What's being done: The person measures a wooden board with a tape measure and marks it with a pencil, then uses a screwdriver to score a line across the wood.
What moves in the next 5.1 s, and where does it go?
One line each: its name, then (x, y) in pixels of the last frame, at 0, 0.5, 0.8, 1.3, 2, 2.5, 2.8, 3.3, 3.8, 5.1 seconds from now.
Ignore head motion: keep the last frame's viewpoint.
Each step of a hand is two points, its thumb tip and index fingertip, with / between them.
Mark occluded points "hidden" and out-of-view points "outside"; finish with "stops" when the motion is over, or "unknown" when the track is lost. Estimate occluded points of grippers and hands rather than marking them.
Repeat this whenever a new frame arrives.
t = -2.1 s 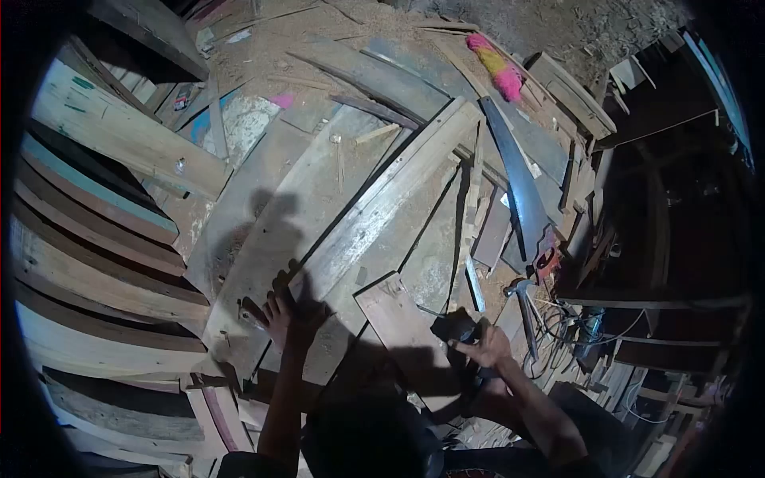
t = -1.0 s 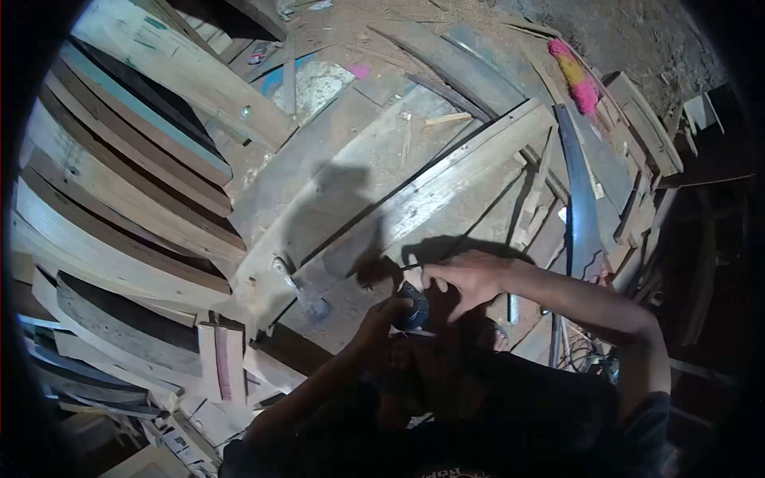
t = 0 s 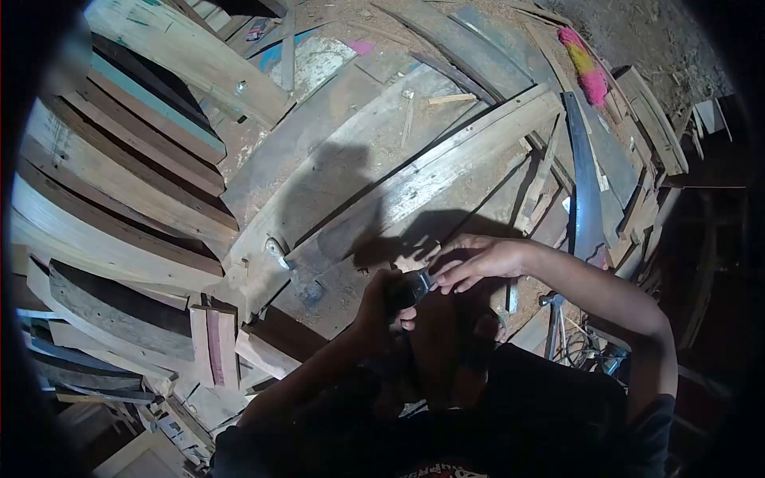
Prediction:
tape measure with green blade: (406, 292) (382, 286) (400, 296) (394, 296) (380, 295) (324, 307) (292, 298) (281, 291) (277, 284) (276, 280)
left hand: (394, 267)/(417, 285) (369, 268)/(386, 287) (388, 273)/(401, 292) (380, 277)/(397, 295) (364, 279)/(386, 277) (317, 295)/(333, 282) (281, 287)/(299, 275) (275, 281)/(285, 273) (279, 275)/(283, 273) (290, 273)/(280, 275)
right hand: (438, 282)/(428, 273) (451, 262)/(453, 245) (455, 251)/(460, 238) (455, 251)/(458, 240) (444, 252)/(452, 243) (394, 259)/(401, 261) (364, 247)/(378, 242) (353, 237)/(365, 235) (363, 229)/(373, 222) (350, 234)/(361, 223)

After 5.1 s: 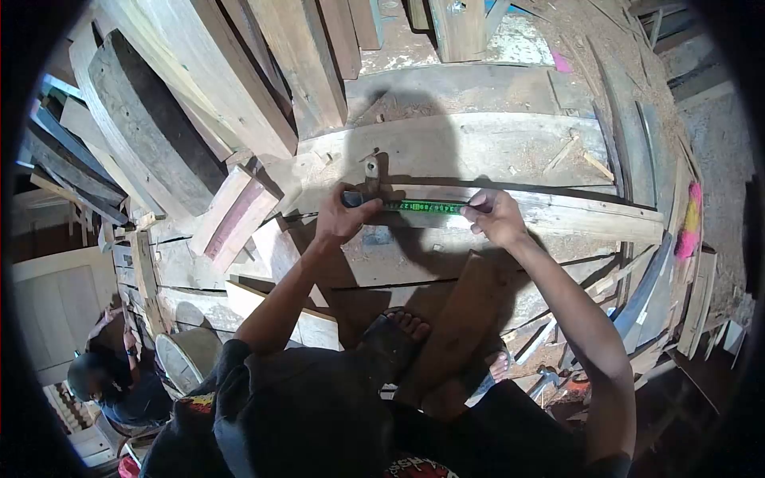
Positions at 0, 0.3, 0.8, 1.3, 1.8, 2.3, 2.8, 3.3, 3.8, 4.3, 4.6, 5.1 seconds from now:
flat screwdriver: hidden hidden hidden hidden hidden hidden hidden hidden hidden (555, 346) (502, 344) (567, 307)
left hand: (376, 203)/(357, 195) (377, 205)/(357, 196) (377, 204)/(360, 198) (376, 204)/(359, 197) (378, 203)/(362, 195) (388, 199)/(370, 171) (450, 221)/(457, 204) (452, 218)/(459, 203) (459, 217)/(466, 203) (462, 215)/(463, 205) stops
right hand: (461, 210)/(473, 207) (460, 211)/(466, 201) (466, 217)/(455, 208) (462, 217)/(457, 210) (465, 217)/(459, 212) (464, 217)/(459, 212) (465, 220)/(459, 213) (465, 223)/(460, 209) (474, 231)/(465, 211) (571, 307)/(579, 292) (502, 344)/(511, 333) (561, 297)/(557, 302)

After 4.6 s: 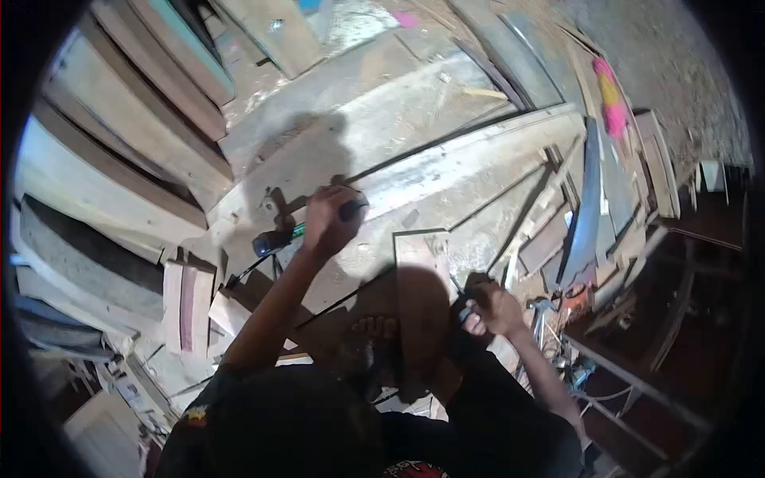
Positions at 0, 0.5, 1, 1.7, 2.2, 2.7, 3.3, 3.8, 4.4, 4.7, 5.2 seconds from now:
tape measure with green blade: (269, 243) (266, 243) (266, 244) (265, 242) (265, 239) (266, 225) stops
flat screwdriver: (469, 304) (498, 244) (395, 218) (375, 220) (373, 216) (375, 220) (374, 217) (379, 225) (373, 218) (370, 212) (370, 212)
right hand: (471, 303)/(475, 289) (491, 236)/(492, 242) (391, 214)/(391, 216) (385, 243)/(384, 219) (382, 242)/(381, 218) (385, 249)/(384, 224) (384, 245)/(383, 223) (388, 250)/(387, 227) (381, 242)/(382, 221) (380, 237)/(379, 214) (379, 237)/(380, 215)

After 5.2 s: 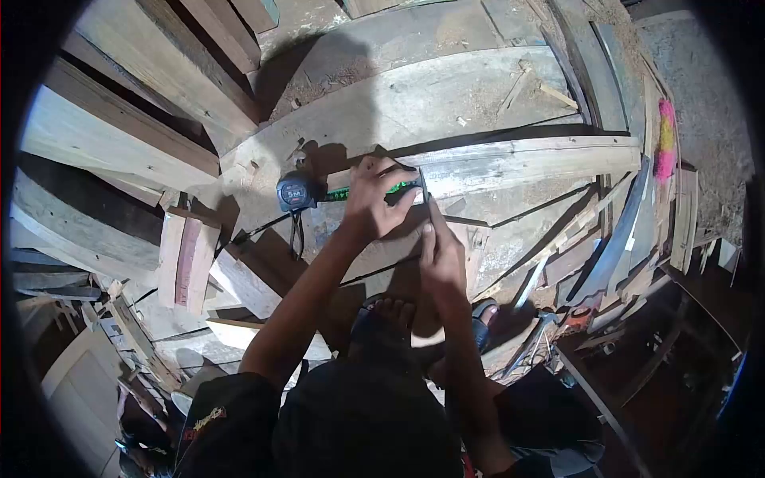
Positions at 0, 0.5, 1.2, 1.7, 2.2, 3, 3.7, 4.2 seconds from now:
flat screwdriver: (428, 201) (429, 210) (430, 212) (428, 204) (430, 217) (429, 213) (429, 216) (430, 220)
right hand: (427, 228)/(431, 201) (428, 236)/(432, 211) (430, 234)/(432, 208) (428, 227)/(430, 203) (430, 238)/(433, 213) stops

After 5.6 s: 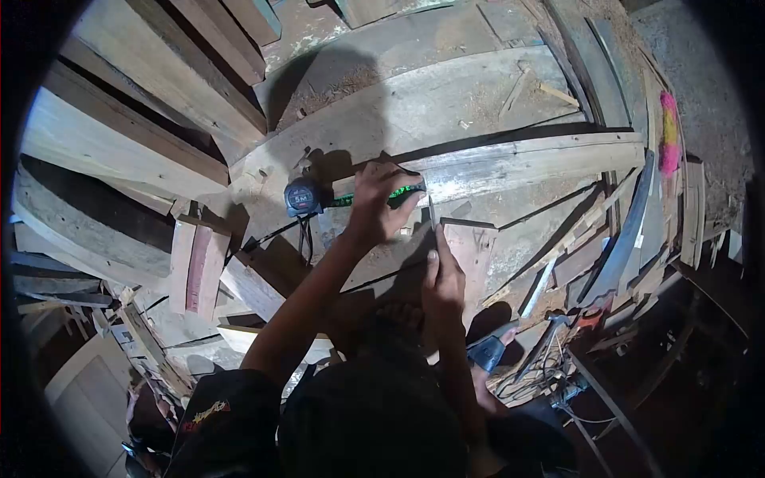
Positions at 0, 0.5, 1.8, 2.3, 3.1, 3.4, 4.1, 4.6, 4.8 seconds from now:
tape measure with green blade: (304, 198) (304, 198) (324, 230) (341, 236) (375, 229) (393, 224) (415, 200) (407, 198) (408, 195)
flat screwdriver: (434, 226) (435, 227) (449, 185) (427, 193) (458, 179) (472, 168) (470, 170) (455, 170) (454, 169)
left hand: (417, 197)/(416, 180) (417, 195)/(417, 179) (413, 227)/(411, 208) (367, 248)/(359, 193) (395, 249)/(374, 202) (395, 235)/(392, 206) (415, 219)/(421, 183) (409, 215)/(411, 176) (411, 214)/(412, 175)
right hand: (432, 251)/(439, 224) (434, 253)/(440, 229) (427, 220)/(437, 223) (406, 225)/(408, 226) (444, 223)/(447, 216) (463, 199)/(468, 198) (474, 188)/(481, 185) (466, 201)/(472, 169) (466, 198)/(471, 167)

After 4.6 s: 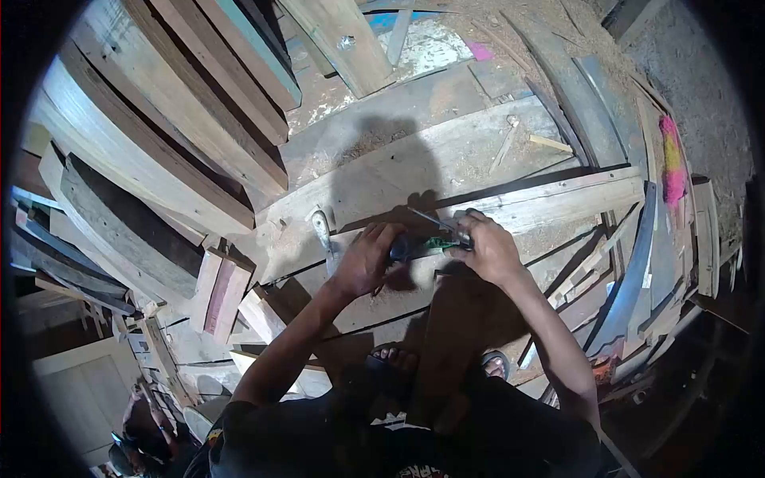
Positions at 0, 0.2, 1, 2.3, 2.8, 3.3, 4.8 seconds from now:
tape measure with green blade: (398, 250) (399, 247) (400, 247) (398, 247) (376, 273) (333, 266) (313, 261)
flat screwdriver: (442, 225) (442, 224) (447, 224) (461, 219) (410, 251) (411, 234) (412, 233)
left hand: (400, 265)/(401, 230) (402, 264)/(401, 229) (398, 256)/(403, 229) (401, 264)/(399, 229) (383, 291)/(382, 253) (335, 282)/(342, 252) (316, 273)/(326, 249)
right hand: (452, 252)/(458, 223) (453, 250)/(459, 221) (459, 242)/(463, 219) (463, 240)/(470, 218) (411, 273)/(417, 248) (416, 254)/(414, 234) (415, 249)/(417, 230)

